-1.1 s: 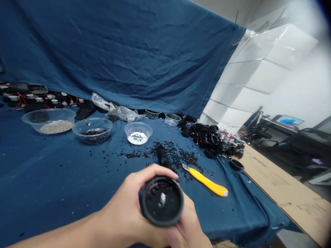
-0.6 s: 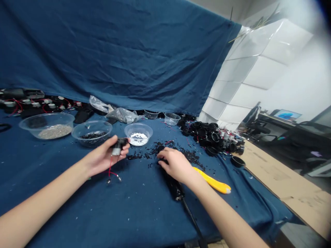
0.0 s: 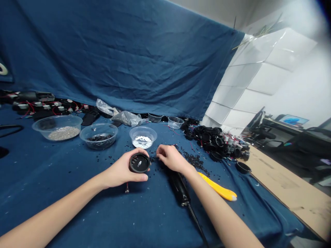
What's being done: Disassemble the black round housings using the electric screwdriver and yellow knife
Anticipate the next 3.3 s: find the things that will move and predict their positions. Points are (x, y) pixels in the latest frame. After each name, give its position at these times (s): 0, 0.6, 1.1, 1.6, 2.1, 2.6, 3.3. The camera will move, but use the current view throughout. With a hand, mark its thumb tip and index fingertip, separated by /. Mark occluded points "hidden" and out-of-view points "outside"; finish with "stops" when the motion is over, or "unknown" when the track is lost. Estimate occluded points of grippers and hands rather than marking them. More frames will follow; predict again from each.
black round housing with motor and wires: (140, 163) (143, 167) (143, 169) stops
left hand: (149, 179)/(149, 159) (152, 183)/(151, 163) (152, 184)/(152, 165) (152, 187)/(152, 168) stops
right hand: (153, 156)/(155, 153) (165, 144)/(166, 143) (160, 140)/(162, 139) (159, 141)/(161, 141) (159, 141)/(160, 140) (160, 140)/(161, 139) (167, 146)/(169, 147)

